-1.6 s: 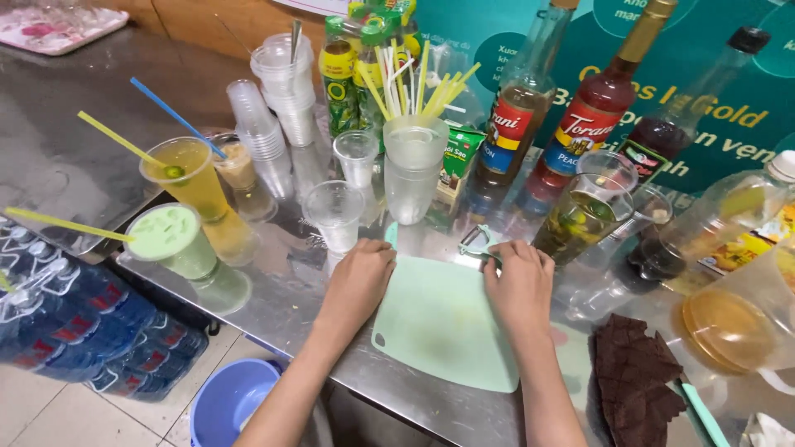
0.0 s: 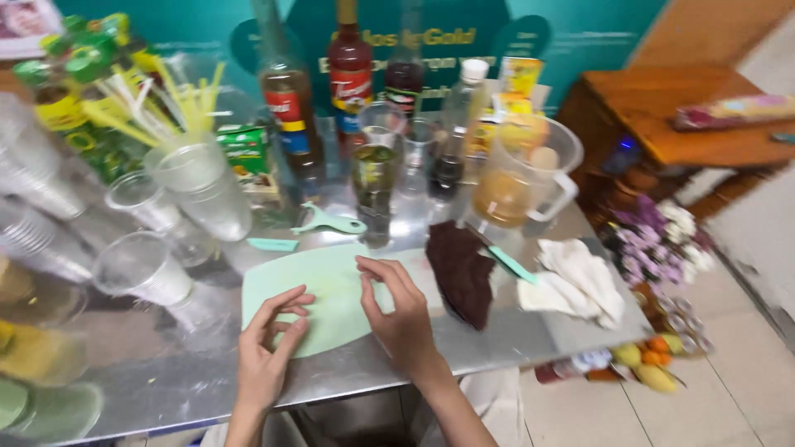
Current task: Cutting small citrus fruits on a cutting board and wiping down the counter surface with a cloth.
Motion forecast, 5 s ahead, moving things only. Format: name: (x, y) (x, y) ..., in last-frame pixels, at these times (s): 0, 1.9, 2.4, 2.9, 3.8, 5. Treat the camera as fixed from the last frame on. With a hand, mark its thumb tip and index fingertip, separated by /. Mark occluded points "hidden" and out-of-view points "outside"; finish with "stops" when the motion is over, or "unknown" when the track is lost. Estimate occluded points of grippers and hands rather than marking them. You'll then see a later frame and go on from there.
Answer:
clear plastic cup: (194, 176) (194, 176) (194, 176) (194, 176) (194, 176) (170, 152)

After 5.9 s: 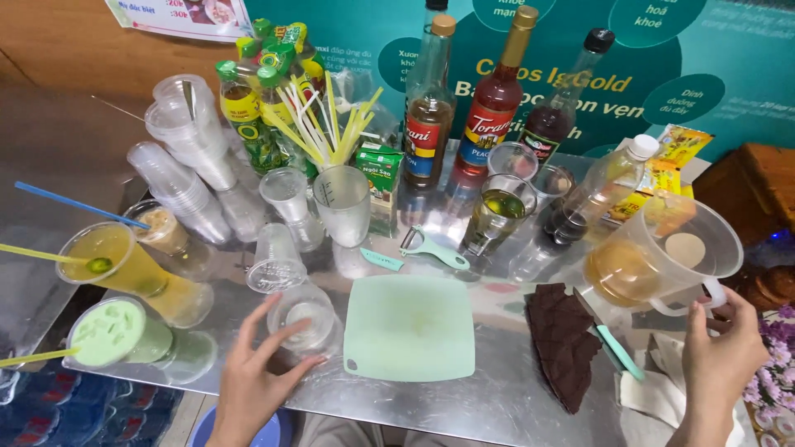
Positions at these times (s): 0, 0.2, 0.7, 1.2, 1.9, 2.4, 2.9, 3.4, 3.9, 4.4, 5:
clear plastic pitcher: (661, 252) (661, 252) (660, 253) (662, 254) (702, 248) (599, 288) (553, 293) (527, 300) (531, 266) (539, 252) (528, 253)
measuring glass with black markings: (343, 206) (343, 206) (347, 197) (391, 229) (448, 317) (450, 314) (454, 313) (455, 316) (453, 316) (453, 316) (446, 318)
left hand: (317, 358)/(306, 323) (299, 330)/(271, 291) (386, 213)/(303, 151) (416, 263)/(377, 178) (474, 359)/(429, 266) (466, 356)/(430, 286) stops
right hand: (699, 305)/(720, 290) (697, 306)/(718, 291) (711, 293)/(715, 296) (731, 290)/(701, 291) outside (727, 281)/(696, 295) (628, 267)/(616, 288) (536, 269)/(546, 278) (477, 299)/(510, 295) (488, 336)/(509, 307) (473, 346)/(489, 320)

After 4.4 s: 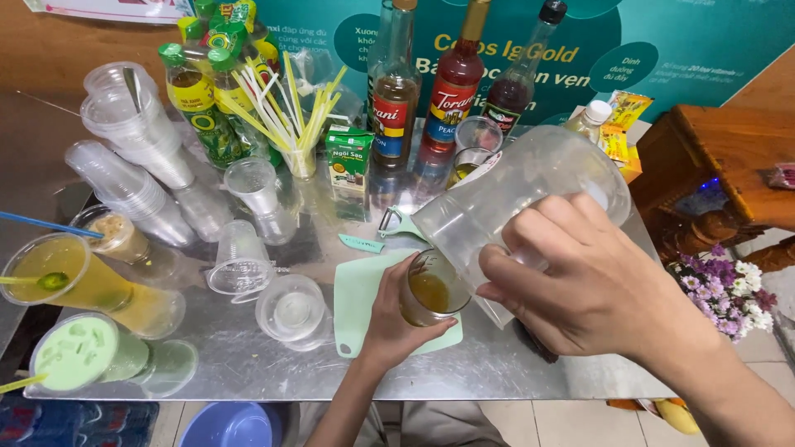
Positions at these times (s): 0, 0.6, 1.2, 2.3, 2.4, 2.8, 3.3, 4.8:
clear plastic pitcher: (519, 211) (509, 214) (524, 224) (482, 237) (481, 237) (504, 244) (755, 172) (613, 221)
measuring glass with black markings: (435, 288) (431, 290) (434, 286) (426, 292) (425, 292) (430, 287) (434, 287) (425, 273)
left hand: (453, 323)/(416, 255) (453, 321)/(414, 255) (452, 319)/(414, 254) (451, 321)/(414, 255) (451, 322)/(415, 256) (454, 321)/(416, 255) (452, 322)/(414, 255) (436, 320)/(384, 254)
right hand: (484, 292)/(500, 264) (469, 305)/(481, 280) (510, 302)/(523, 282) (480, 325)/(492, 292) (480, 324)/(493, 292) (497, 330)/(514, 297) outside (410, 308)/(438, 244)

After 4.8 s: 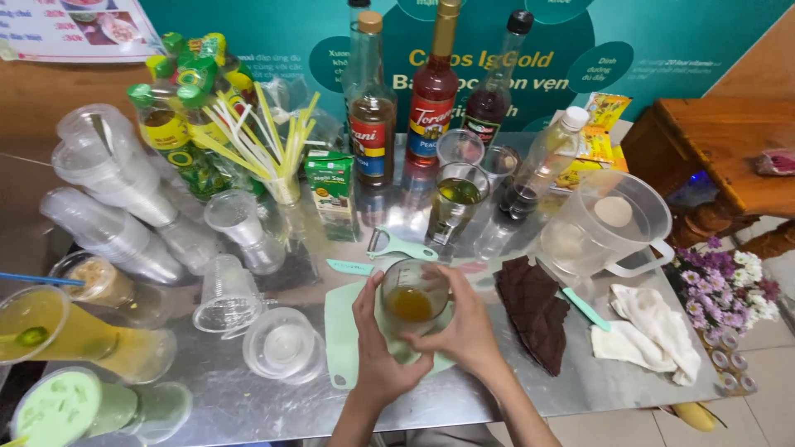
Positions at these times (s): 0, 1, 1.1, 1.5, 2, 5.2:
measuring glass with black markings: (415, 298) (278, 239) (278, 238) stops
left hand: (430, 346)/(371, 282) (349, 377)/(325, 342) (349, 375)/(326, 341) (354, 367)/(338, 332) (360, 342)/(339, 325) (294, 136)/(297, 133)
right hand: (403, 335)/(427, 265) (264, 268)/(295, 207) (265, 269)/(297, 206) (386, 280)/(384, 260) (515, 195)/(506, 189) unknown

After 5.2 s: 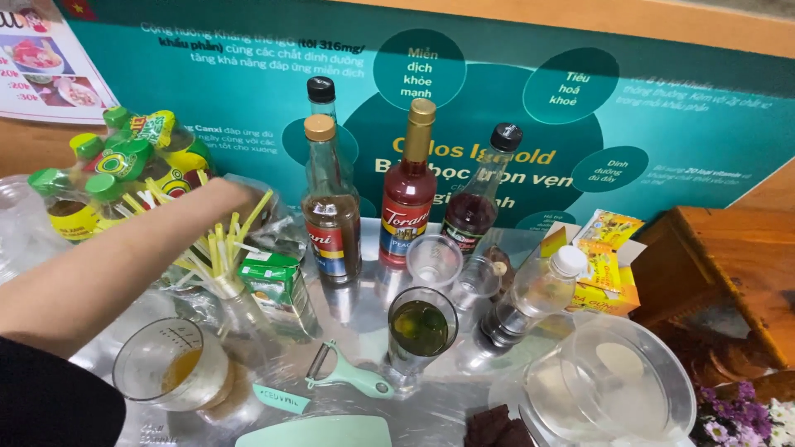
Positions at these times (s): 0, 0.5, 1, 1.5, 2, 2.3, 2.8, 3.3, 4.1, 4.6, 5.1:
cup of yellow and white straws: (217, 255) (185, 282) (184, 313) (184, 313) (193, 314) (194, 313) (171, 279) (181, 281) stops
small green citrus fruit: hidden (253, 188) (146, 138) outside outside outside outside outside outside outside outside
left hand: (252, 223)/(260, 217) (252, 203)/(260, 195) (151, 150)/(181, 128) outside outside outside outside outside outside outside outside

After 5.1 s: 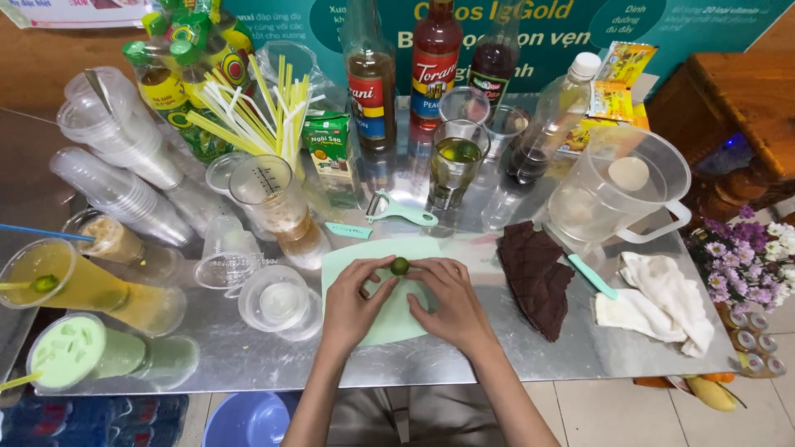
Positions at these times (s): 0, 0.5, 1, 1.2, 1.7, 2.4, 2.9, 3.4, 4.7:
small green citrus fruit: (399, 266) (395, 276) (404, 282) (401, 284) (387, 277) (391, 277) (390, 272) (389, 276) (394, 270)
knife with mint-green handle: (583, 267) (583, 267) (583, 267) (583, 267) (583, 267) (575, 262) (448, 270) (418, 284) (400, 277)
left hand: (397, 280)/(391, 256) (392, 282)/(392, 267) (401, 289)/(400, 272) (407, 294)/(402, 273) (385, 286)/(389, 262) (397, 288)/(399, 265) (393, 284)/(395, 265) (394, 285)/(389, 273) (394, 278)/(390, 268)
right hand: (408, 296)/(404, 278) (412, 289)/(408, 269) (412, 294)/(410, 277) (411, 295)/(410, 281) (441, 282)/(438, 271) (573, 263)/(573, 255) (458, 284)/(458, 273) (425, 297)/(423, 284) (402, 292)/(417, 284)

